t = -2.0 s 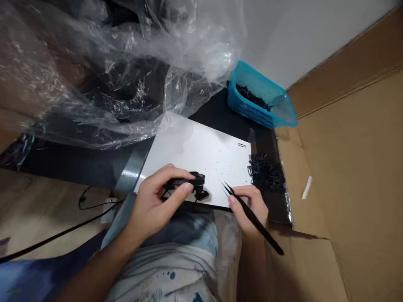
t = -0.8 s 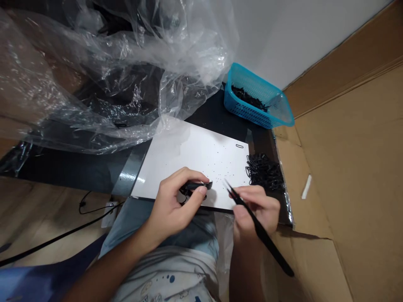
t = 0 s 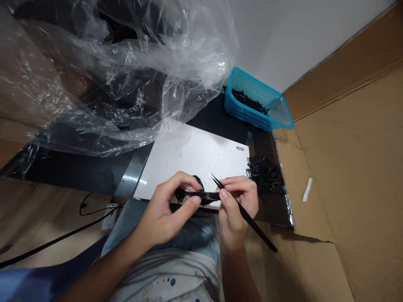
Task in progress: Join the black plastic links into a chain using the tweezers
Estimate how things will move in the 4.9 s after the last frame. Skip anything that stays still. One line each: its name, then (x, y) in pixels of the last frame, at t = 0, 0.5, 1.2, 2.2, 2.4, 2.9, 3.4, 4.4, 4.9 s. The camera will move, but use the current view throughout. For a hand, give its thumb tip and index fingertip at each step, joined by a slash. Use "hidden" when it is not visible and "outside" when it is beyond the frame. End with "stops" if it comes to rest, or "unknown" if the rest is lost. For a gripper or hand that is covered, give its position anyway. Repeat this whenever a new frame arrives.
black pointed tweezers: (244, 212) (249, 186) (249, 238) (231, 204) (263, 214) (260, 244) (248, 245) (235, 211) (256, 250)
left hand: (197, 195)/(199, 192) (196, 192)/(197, 192) (196, 194)/(199, 191) (200, 200)/(202, 200) (190, 194)/(194, 192) (189, 194)/(193, 192) (192, 195)/(198, 194) (202, 204)/(203, 204) (198, 203)/(201, 203)
right hand: (224, 190)/(226, 192) (279, 180)/(248, 166) (217, 215)/(219, 217) (227, 205)/(231, 205) (240, 197)/(245, 198) (230, 216)/(235, 215) (216, 220)/(219, 219) (231, 212)/(235, 208) (222, 235)/(229, 229)

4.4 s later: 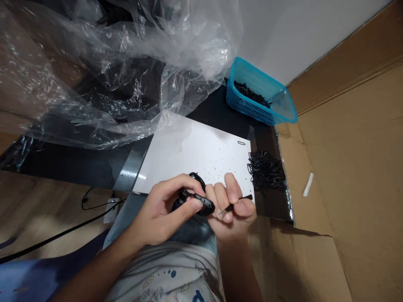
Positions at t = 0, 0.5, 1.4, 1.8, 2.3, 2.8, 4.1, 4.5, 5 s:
black pointed tweezers: (236, 205) (257, 244) (257, 238) (257, 240) (248, 244) (228, 205) (255, 221) (235, 203) (264, 209)
chain of black plastic links: (194, 195) (194, 192) (194, 193) (193, 191) (193, 192) (191, 194) (195, 193) (191, 192) (202, 188)
left hand: (202, 198)/(203, 198) (198, 197)/(201, 197) (198, 196)/(201, 196) (194, 192)/(198, 192) (195, 197)/(199, 196) (200, 202)/(201, 203) (199, 198)/(204, 195) (199, 196)/(197, 182) (185, 182)/(191, 182)
right hand: (232, 206)/(236, 203) (223, 229)/(229, 223) (227, 222)/(233, 230) (229, 223)/(234, 227) (216, 224)/(217, 222) (224, 209)/(228, 204) (233, 199)/(233, 189) (212, 188)/(215, 184) (241, 185)/(252, 185)

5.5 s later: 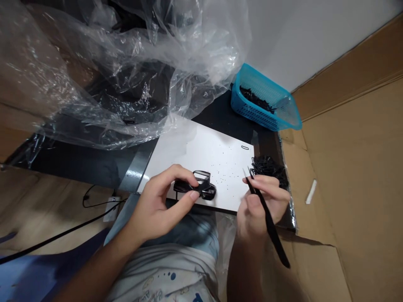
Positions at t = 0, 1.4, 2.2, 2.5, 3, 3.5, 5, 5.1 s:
black pointed tweezers: (267, 216) (248, 217) (263, 247) (265, 249) (235, 207) (250, 220) (262, 244) (270, 248)
chain of black plastic links: (196, 188) (196, 196) (197, 198) (196, 198) (195, 199) (196, 199) (200, 198) (201, 197)
left hand: (194, 190)/(197, 187) (197, 202)/(194, 199) (201, 202)/(204, 200) (199, 203)/(203, 199) (200, 206)/(202, 205) (201, 204)/(202, 200) (197, 203)/(200, 203) (197, 203)/(202, 199)
right hand: (249, 194)/(255, 186) (223, 212)/(230, 210) (231, 227)/(232, 227) (223, 223)/(227, 226) (225, 209)/(230, 207) (235, 215)/(239, 217) (227, 214)/(229, 223) (234, 219)/(236, 227)

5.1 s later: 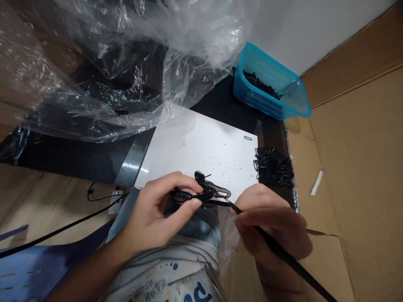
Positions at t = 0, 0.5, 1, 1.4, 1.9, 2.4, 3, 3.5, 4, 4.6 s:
black pointed tweezers: (276, 247) (304, 219) (264, 239) (266, 236) (252, 232) (259, 254) (266, 202) (281, 190) (295, 196) (271, 205)
chain of black plastic links: (199, 192) (196, 190) (199, 192) (198, 190) (198, 192) (198, 193) (186, 177) (199, 184) (209, 185) (207, 182)
left hand: (195, 198)/(200, 195) (192, 192)/(199, 190) (193, 194)/(200, 190) (195, 193)/(201, 190) (198, 197)/(202, 197) (193, 196)/(198, 196) (173, 171)/(178, 170) (202, 184)/(208, 181) (214, 180)/(219, 179) (216, 177)/(223, 176)
right hand: (235, 215)/(237, 225) (259, 180)/(265, 178) (220, 214)/(220, 212) (220, 211)/(220, 209) (227, 215)/(228, 216) (230, 223)/(228, 225) (236, 184)/(238, 188) (256, 175)/(251, 189) (279, 172)/(259, 174) (246, 192)/(246, 187)

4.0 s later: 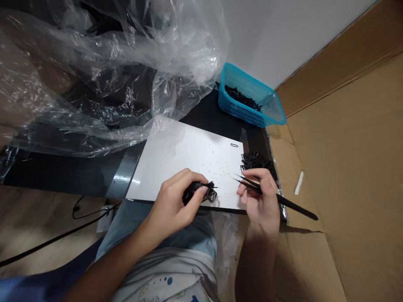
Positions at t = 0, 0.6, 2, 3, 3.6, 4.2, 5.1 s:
black pointed tweezers: (274, 196) (253, 206) (243, 210) (264, 234) (249, 234) (225, 198) (244, 243)
chain of black plastic links: (199, 192) (197, 189) (198, 190) (192, 190) (191, 191) stops
left hand: (204, 187)/(208, 186) (205, 184)/(210, 182) (205, 181)/(210, 182) (191, 189)/(196, 184) (190, 191)/(196, 187) (197, 194)/(198, 194) (189, 193)/(192, 191)
right hand: (259, 176)/(243, 178) (232, 196)/(232, 191) (222, 191)/(225, 184) (224, 204)/(231, 201) (209, 206)/(214, 203) (222, 200)/(228, 198) (211, 216)/(211, 218)

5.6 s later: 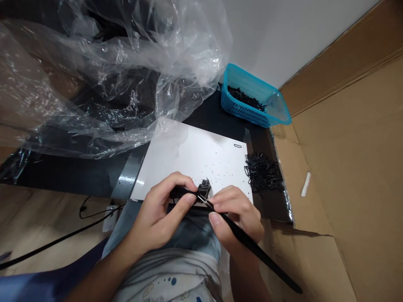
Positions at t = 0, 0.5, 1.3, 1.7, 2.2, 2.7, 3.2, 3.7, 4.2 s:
black pointed tweezers: (246, 241) (245, 216) (233, 211) (248, 247) (233, 248) (240, 248) (243, 245) (231, 221) (244, 229)
left hand: (192, 192)/(196, 192) (199, 195)/(198, 196) (179, 183)/(179, 182) (187, 191)/(194, 186) (189, 194)/(196, 192) (191, 195)/(196, 194) (191, 193)/(194, 194) (195, 195)/(192, 184) (192, 192)/(193, 189)
right hand: (212, 212)/(212, 212) (218, 207)/(226, 206) (215, 191)/(214, 194) (217, 214)/(218, 214) (210, 217)/(206, 221) (211, 215)/(209, 219) (219, 205)/(220, 208) (206, 196)/(210, 192) (221, 197)/(225, 200)

